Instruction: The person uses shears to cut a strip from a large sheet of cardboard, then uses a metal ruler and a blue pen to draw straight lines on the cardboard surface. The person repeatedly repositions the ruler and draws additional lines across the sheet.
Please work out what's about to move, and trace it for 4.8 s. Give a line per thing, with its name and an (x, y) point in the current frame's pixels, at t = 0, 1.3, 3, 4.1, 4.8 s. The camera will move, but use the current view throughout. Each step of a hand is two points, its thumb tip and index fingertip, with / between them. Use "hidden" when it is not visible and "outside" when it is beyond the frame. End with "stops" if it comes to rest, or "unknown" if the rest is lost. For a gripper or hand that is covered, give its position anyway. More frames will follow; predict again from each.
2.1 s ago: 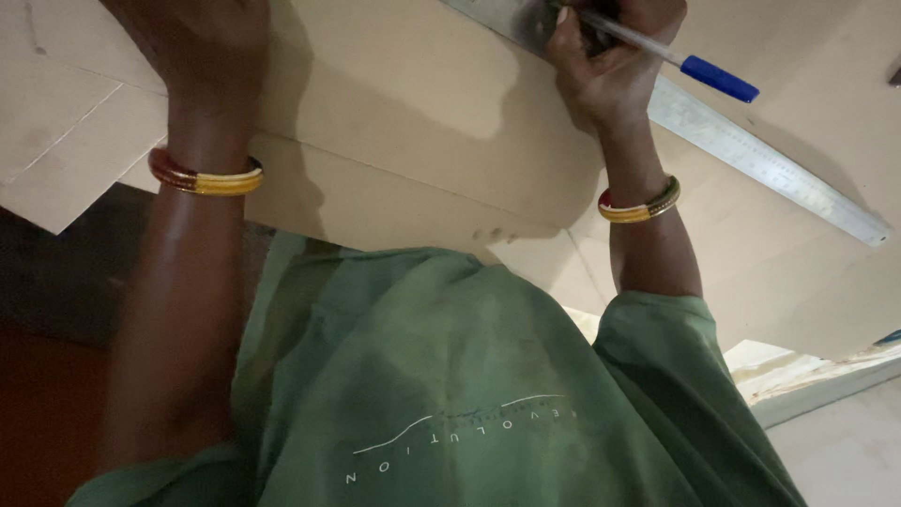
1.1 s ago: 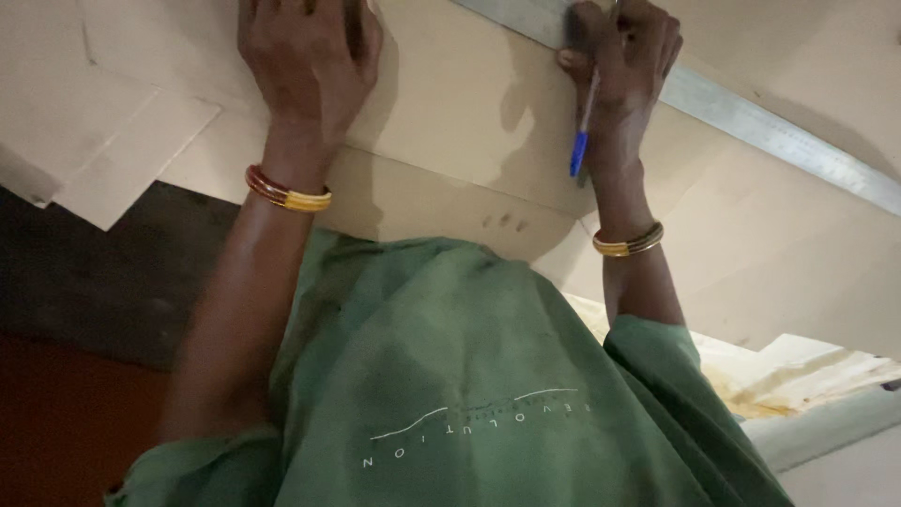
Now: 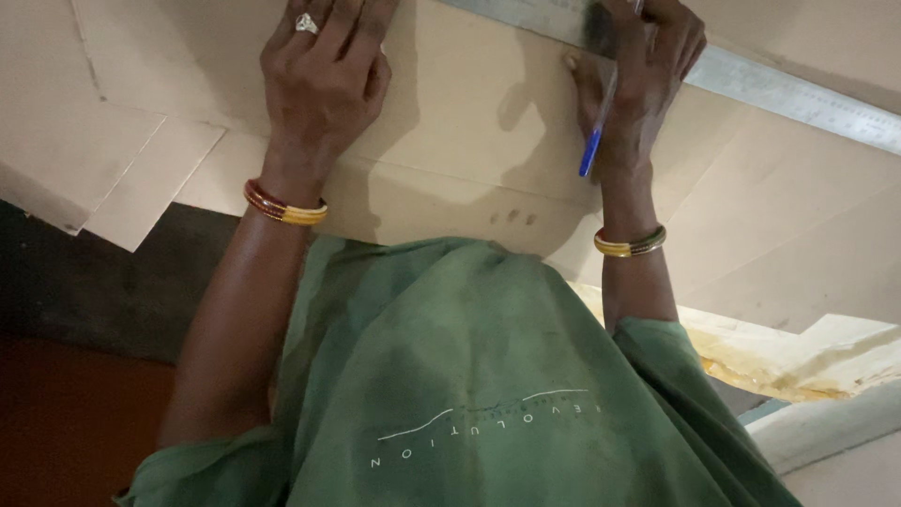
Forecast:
long metal ruler: (683, 63) (697, 76) (640, 29) (672, 46) (670, 41)
blue-capped ballpoint pen: (608, 96) (623, 106) hidden hidden outside
left hand: (360, 46)/outside (347, 42)/outside (422, 31)/outside (396, 24)/outside (387, 15)/outside
right hand: (570, 57)/(608, 9) (587, 44)/(632, 30) unknown

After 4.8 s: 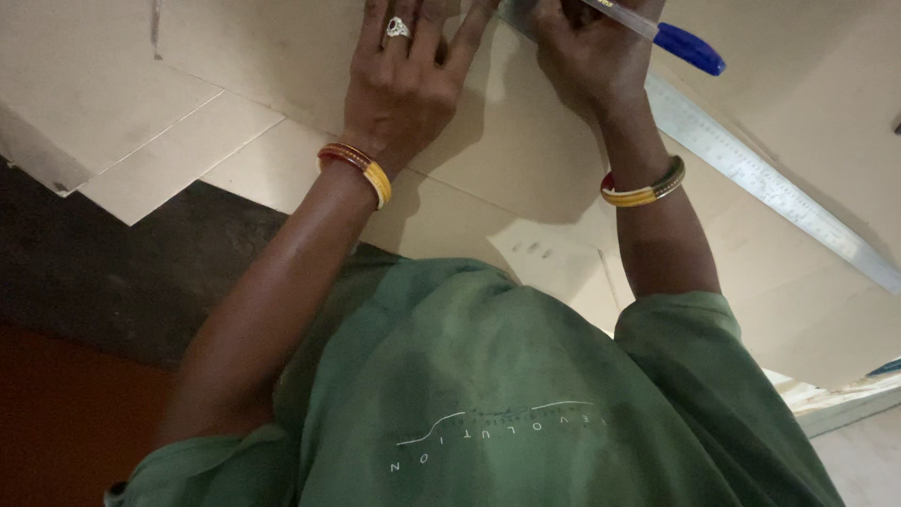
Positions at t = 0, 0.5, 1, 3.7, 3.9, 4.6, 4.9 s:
long metal ruler: (683, 120) (675, 121) (751, 191) (760, 190) (761, 191) (748, 176) (744, 176)
blue-capped ballpoint pen: (633, 21) (692, 114) (733, 181) hidden hidden hidden (756, 124)
left hand: (429, 38)/outside (432, 45)/outside (546, 118)/(586, 84) (507, 129)/(576, 93) (509, 128)/(577, 94) (529, 126)/(588, 91) (527, 131)/(584, 96)

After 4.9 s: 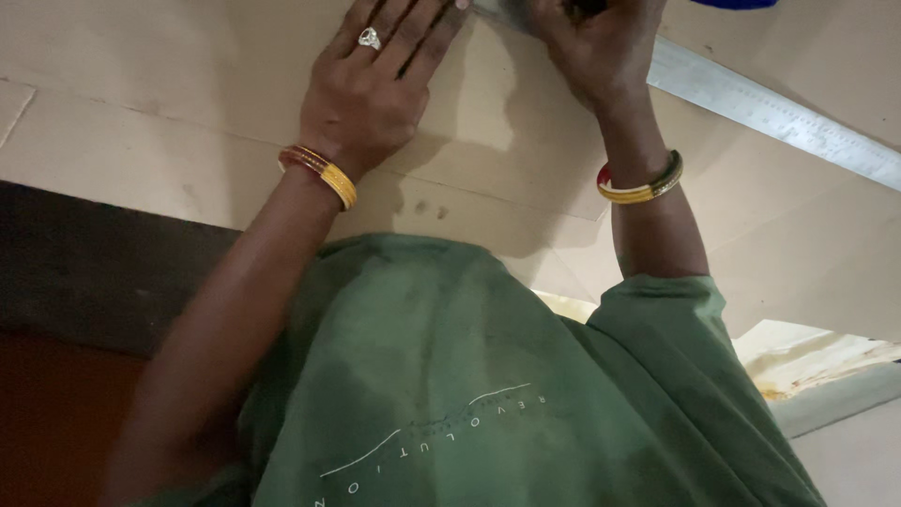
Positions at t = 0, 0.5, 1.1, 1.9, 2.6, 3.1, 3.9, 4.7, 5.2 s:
long metal ruler: (683, 75) (684, 73) (705, 92) (775, 70) (676, 163) (659, 174) (691, 181) (673, 178) (669, 175)
blue-capped ballpoint pen: (704, 1) (698, 1) (666, 5) (764, 123) (648, 168) (625, 168) (664, 197) (666, 209) (661, 207)
wide cardboard strip: (317, 59) (317, 59) (317, 59) outside outside (298, 5) stops
left hand: (401, 72)/(448, 9) (399, 68)/(449, 7) (404, 58)/outside outside (340, 101)/(336, 30) (348, 31)/outside (355, 61)/outside (343, 64)/outside (356, 64)/outside
right hand: outside/(571, 15) outside/(564, 13) outside (745, 86)/(786, 72) (612, 132)/(653, 115) (594, 134)/(639, 118) (636, 168)/(684, 149) (638, 177)/(684, 162) (628, 185)/(679, 159)

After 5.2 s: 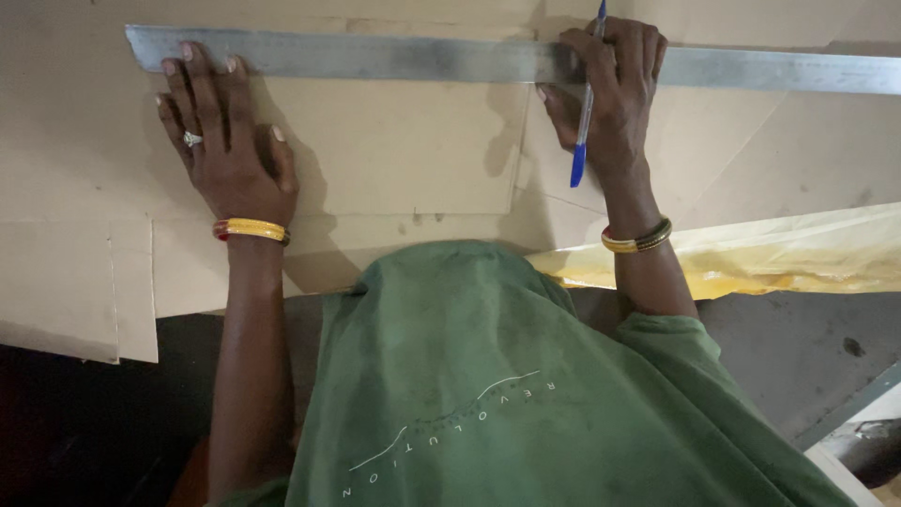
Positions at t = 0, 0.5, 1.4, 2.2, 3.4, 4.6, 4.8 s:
long metal ruler: (570, 63) (568, 63) (600, 66) (563, 76) (422, 96) (489, 83) (503, 81)
blue-capped ballpoint pen: (588, 96) (586, 95) (588, 95) (575, 92) outside (449, 24) (462, 43)
left hand: (274, 131)/(232, 61) (272, 129)/(231, 61) (288, 143)/(281, 72) (293, 148)/(276, 78) (317, 134)/(300, 70) (305, 149)/(284, 83) (299, 151)/(284, 90)
right hand: (550, 95)/(569, 43) (529, 88)/(569, 39) (536, 85)/(562, 46) (527, 71)/(537, 33) (226, 6)/(260, 0) (371, 21)/(369, 15) (391, 31)/(384, 23)

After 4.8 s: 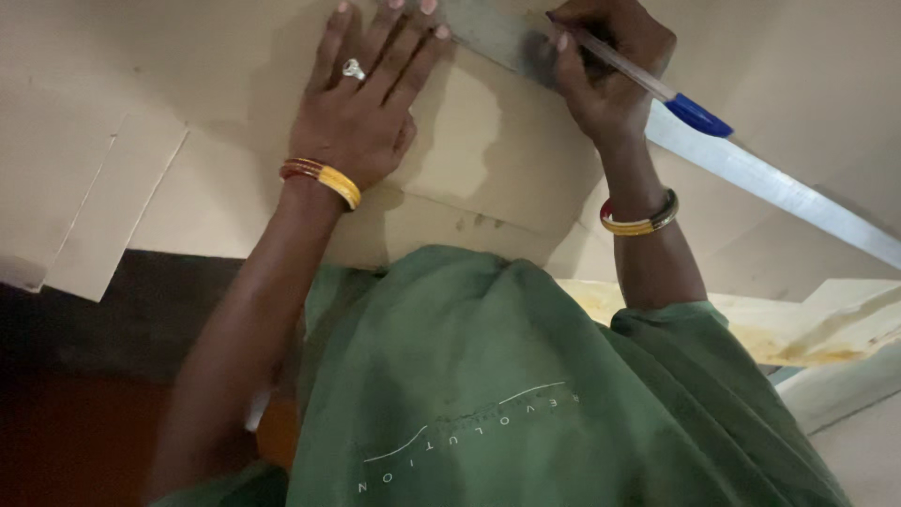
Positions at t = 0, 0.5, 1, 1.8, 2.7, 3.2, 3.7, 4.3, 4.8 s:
long metal ruler: (655, 123) (668, 130) (676, 132) (672, 132) (673, 136) (673, 138) (649, 125) (644, 126) (641, 127)
blue-capped ballpoint pen: (638, 75) (662, 94) (690, 105) (660, 103) (659, 105) (667, 101) (594, 37) (613, 35) (611, 38)
left hand: (398, 104)/(430, 39) (385, 108)/(426, 38) (380, 109)/(428, 35) (380, 108)/(427, 33) (386, 106)/(433, 32) (397, 104)/(429, 39) (398, 102)/(431, 43) (408, 108)/(434, 47) (410, 106)/(436, 50)
right hand: (571, 32)/(570, 22) (590, 44)/(592, 36) (612, 55)/(617, 57) (590, 72)/(591, 66) (590, 70)/(592, 66) (597, 59)/(596, 67) (494, 19)/(514, 34) (510, 16)/(521, 31) (511, 18)/(533, 27)

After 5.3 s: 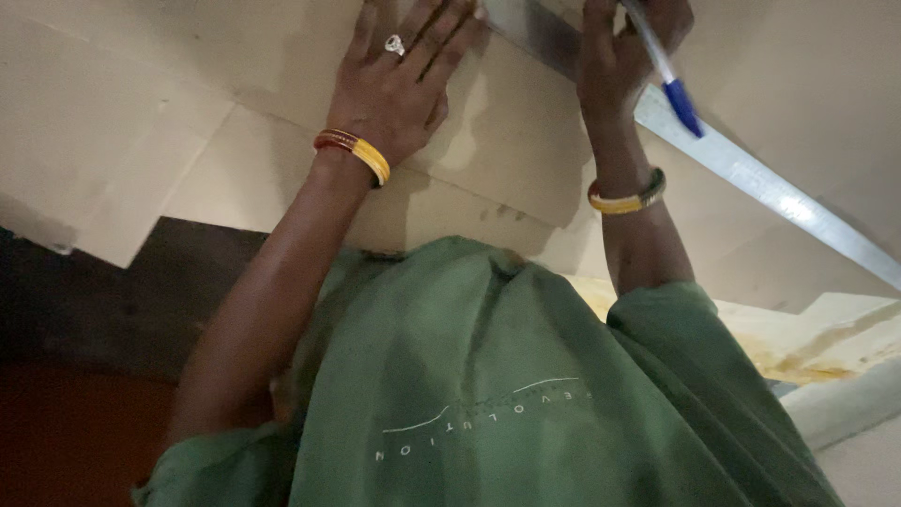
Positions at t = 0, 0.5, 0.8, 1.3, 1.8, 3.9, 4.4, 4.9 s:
long metal ruler: (683, 130) (661, 77) (670, 86) (698, 82) (695, 85) (647, 18) (648, 22) (675, 38)
blue-capped ballpoint pen: (657, 54) (585, 85) (610, 109) (643, 101) (635, 111) outside hidden hidden
wide cardboard strip: (373, 63) (362, 39) (401, 55) (430, 53) stops
left hand: (432, 83)/(462, 20) outside (338, 14)/outside (399, 9)/outside (409, 16)/outside (436, 5)/outside (433, 8)/outside (433, 6)/outside
right hand: outside (542, 41)/outside (581, 60)/(618, 24) (605, 63)/(645, 28) (604, 76)/(643, 37) outside unknown

